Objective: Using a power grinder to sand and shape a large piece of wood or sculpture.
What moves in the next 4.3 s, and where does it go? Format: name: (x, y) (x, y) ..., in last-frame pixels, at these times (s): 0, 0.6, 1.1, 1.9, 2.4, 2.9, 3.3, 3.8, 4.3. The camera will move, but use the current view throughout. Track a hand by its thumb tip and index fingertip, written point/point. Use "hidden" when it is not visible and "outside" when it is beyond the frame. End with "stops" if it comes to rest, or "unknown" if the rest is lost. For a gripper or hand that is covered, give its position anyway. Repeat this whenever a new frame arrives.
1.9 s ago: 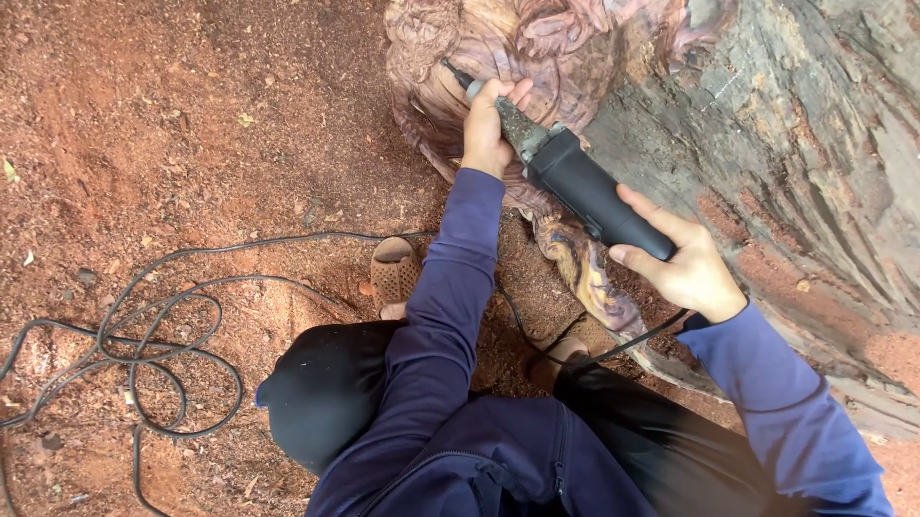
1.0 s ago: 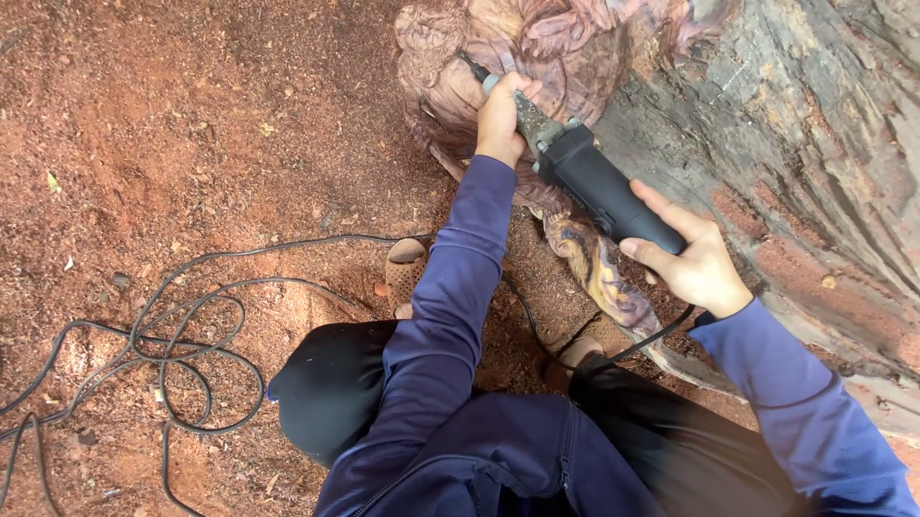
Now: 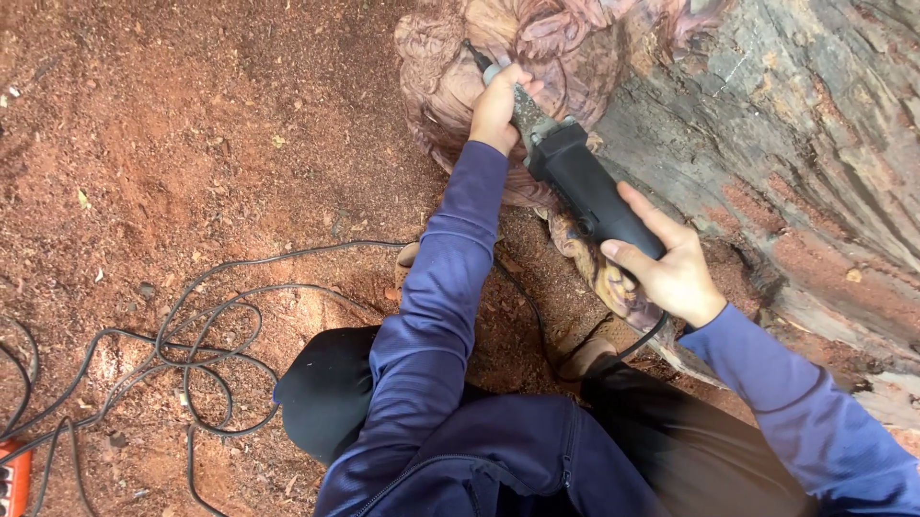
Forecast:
black and gray corded die grinder: (568, 159) (550, 152) (549, 166) (553, 172) (551, 178) (546, 183) (544, 184) (549, 179) (560, 206)
left hand: (529, 78)/(530, 70) (511, 56)/(518, 55) (522, 81)/(523, 75) (521, 93)/(528, 80) (516, 97)/(518, 93) (513, 99)/(524, 89) (509, 101)/(500, 110) (513, 97)/(527, 82) (525, 113)/(535, 101)
right hand: (608, 246)/(620, 185) (591, 249)/(608, 183) (583, 265)/(602, 199) (590, 268)/(605, 202) (589, 276)/(602, 211) (581, 284)/(594, 218) (583, 283)/(594, 217) (584, 279)/(598, 213) (607, 322)/(619, 248)

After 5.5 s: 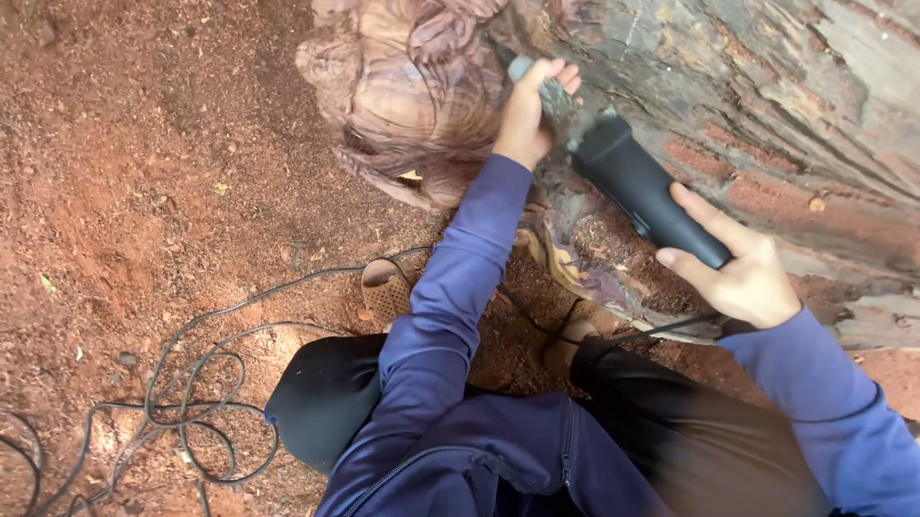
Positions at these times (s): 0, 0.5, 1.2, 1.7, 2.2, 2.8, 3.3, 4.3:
black and gray corded die grinder: (609, 155) (606, 143) (644, 109) (628, 107) (637, 126) (627, 137) (622, 139) (627, 156)
left hand: (559, 64)/(569, 58) (554, 48)/(553, 54) (576, 29)/(577, 40) (563, 28)/(559, 47) (572, 49)/(573, 53) (568, 62)/(564, 73) (564, 65)/(560, 78) (568, 89)/(572, 89)
right hand: (665, 255)/(679, 191) (659, 243)/(673, 178) (725, 211)/(730, 132) (712, 211)/(713, 129) (715, 225)/(720, 145) (699, 235)/(699, 160) (697, 236)/(698, 161) (696, 249)/(697, 178)

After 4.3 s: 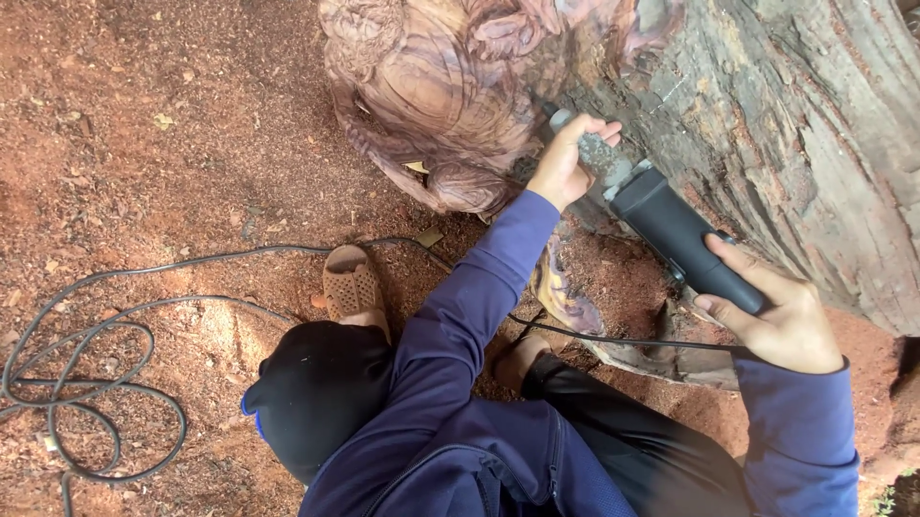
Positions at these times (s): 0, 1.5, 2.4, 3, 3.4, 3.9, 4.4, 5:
left hand: (603, 125)/(604, 125) (655, 97)/(651, 99) (637, 110)/(648, 108) (642, 104)/(643, 108) (634, 107)/(627, 113) (640, 103)/(640, 105) (645, 99)/(638, 101) (635, 96)/(625, 102)
right hand: (701, 303)/(715, 241) (667, 326)/(705, 256) (661, 323)/(694, 256) (666, 320)/(701, 253) (665, 320)/(695, 254) (667, 318)/(701, 250) (668, 317)/(705, 248) (665, 313)/(694, 245)

